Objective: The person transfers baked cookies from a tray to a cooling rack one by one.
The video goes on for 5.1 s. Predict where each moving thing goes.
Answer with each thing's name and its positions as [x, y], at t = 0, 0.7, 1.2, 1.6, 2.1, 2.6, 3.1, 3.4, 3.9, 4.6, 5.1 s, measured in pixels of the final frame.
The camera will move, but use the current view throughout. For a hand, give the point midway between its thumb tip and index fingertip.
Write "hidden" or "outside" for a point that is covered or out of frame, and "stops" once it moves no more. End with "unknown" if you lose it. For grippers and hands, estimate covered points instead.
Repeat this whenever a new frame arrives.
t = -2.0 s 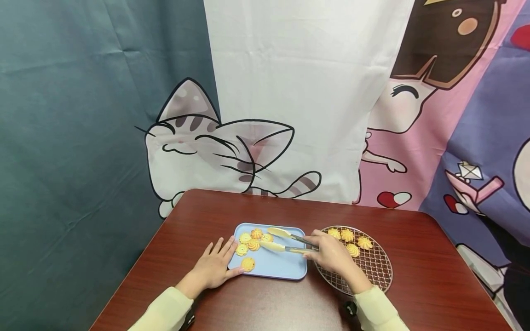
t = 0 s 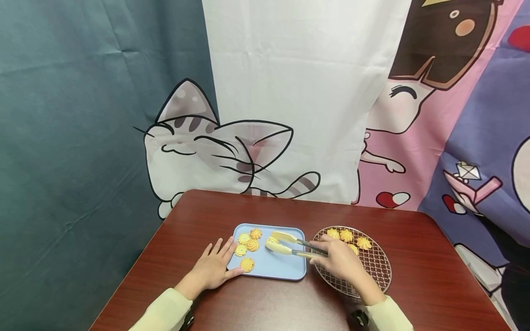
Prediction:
metal tongs with cream tips: [298, 247] [308, 251] [320, 254] [328, 256] [339, 259] [345, 259] [346, 259] [345, 256] [329, 252] [310, 251] [296, 252]
pale yellow swirl cookie: [272, 241] [281, 243] [292, 244] [300, 245] [311, 246] [318, 246] stops
right hand: [309, 254] [321, 258] [333, 262] [343, 265] [354, 267] [361, 267] [362, 266] [360, 264] [344, 259] [322, 256] [307, 258]

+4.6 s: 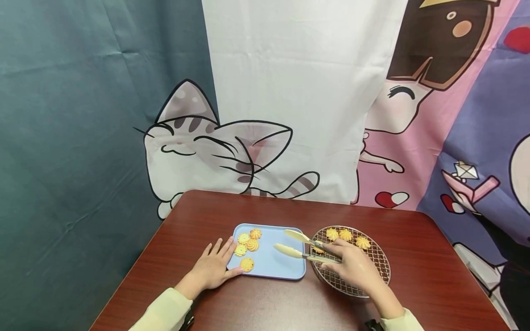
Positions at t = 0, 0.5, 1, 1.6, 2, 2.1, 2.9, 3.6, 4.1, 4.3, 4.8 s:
metal tongs with cream tips: [310, 250] [296, 252] [286, 252] [280, 251] [278, 251] [278, 251] [279, 250] [286, 252] [299, 253] [305, 254] [324, 258]
golden swirl cookie: [253, 245] [253, 245] [253, 245] [253, 245] [253, 245] [253, 245] [253, 244] [260, 243] [272, 244] [278, 245] [295, 247]
right hand: [322, 256] [307, 257] [298, 257] [291, 257] [288, 255] [288, 255] [289, 256] [298, 258] [312, 261] [319, 263] [339, 269]

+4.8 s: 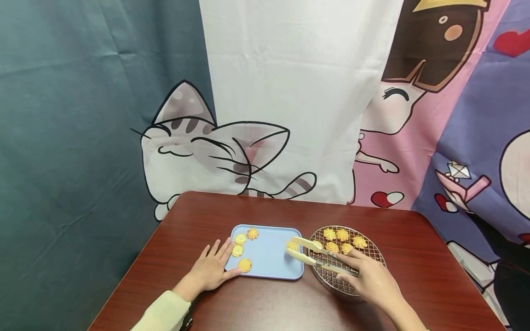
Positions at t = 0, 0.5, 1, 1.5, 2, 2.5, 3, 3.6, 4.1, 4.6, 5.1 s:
metal tongs with cream tips: [321, 257] [343, 266] [352, 269] [357, 272] [367, 280] [366, 279] [353, 272] [343, 264] [319, 255] [304, 248] [294, 245]
golden swirl cookie: [292, 246] [313, 250] [322, 252] [327, 258] [336, 267] [332, 264] [320, 257] [320, 258] [320, 258] [320, 258] hidden
right hand: [336, 268] [360, 276] [367, 282] [373, 286] [385, 297] [383, 293] [368, 285] [359, 273] [331, 260] [317, 253] [306, 250]

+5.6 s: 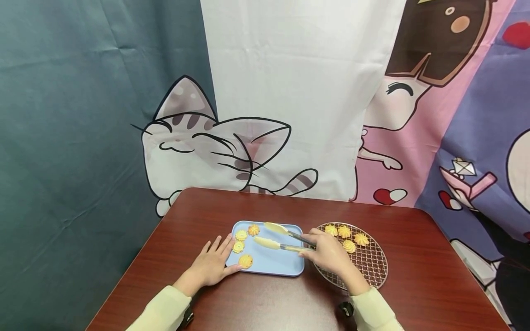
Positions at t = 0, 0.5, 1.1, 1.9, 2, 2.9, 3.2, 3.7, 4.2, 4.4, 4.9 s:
metal tongs with cream tips: [287, 241] [282, 239] [279, 238] [277, 236] [277, 236] [283, 238] [287, 240] [296, 246] [307, 252] [316, 255] [334, 260]
orange star-shaped cookie: [253, 230] [253, 230] [253, 230] [254, 230] [253, 230] [259, 231] [263, 232] [269, 235] [278, 242] [286, 243] [303, 245]
right hand: [299, 245] [293, 244] [288, 242] [286, 241] [286, 241] [294, 244] [299, 246] [308, 253] [322, 262] [331, 265] [351, 270]

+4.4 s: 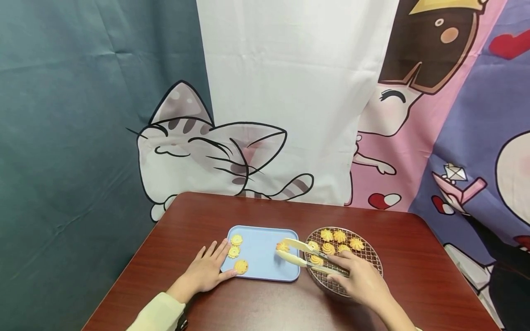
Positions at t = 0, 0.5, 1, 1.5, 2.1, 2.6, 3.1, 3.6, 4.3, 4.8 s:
metal tongs with cream tips: [312, 259] [330, 264] [348, 271] [362, 276] [365, 279] [366, 281] [358, 274] [332, 265] [300, 260] [284, 260]
orange star-shaped cookie: [282, 247] [299, 249] [315, 255] [329, 259] [334, 262] stops
right hand: [327, 269] [347, 274] [365, 285] [378, 292] [382, 295] [383, 297] [375, 288] [348, 274] [314, 267] [297, 264]

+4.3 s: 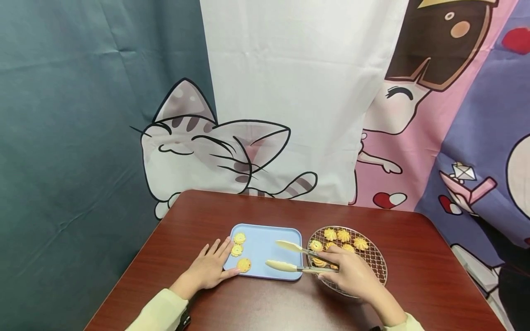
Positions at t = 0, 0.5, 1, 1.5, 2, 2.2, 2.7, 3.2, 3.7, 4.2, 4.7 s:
metal tongs with cream tips: [302, 260] [287, 260] [279, 260] [275, 258] [274, 258] [275, 257] [282, 255] [291, 257] [304, 259] [317, 261] [330, 262]
round golden cookie: [244, 265] [244, 265] [244, 265] [244, 265] [243, 263] [245, 260] [251, 256] [260, 255] [273, 253] [284, 251] [297, 248]
right hand: [316, 267] [300, 264] [291, 263] [286, 262] [286, 262] [288, 261] [295, 259] [304, 262] [319, 267] [333, 270] [347, 272]

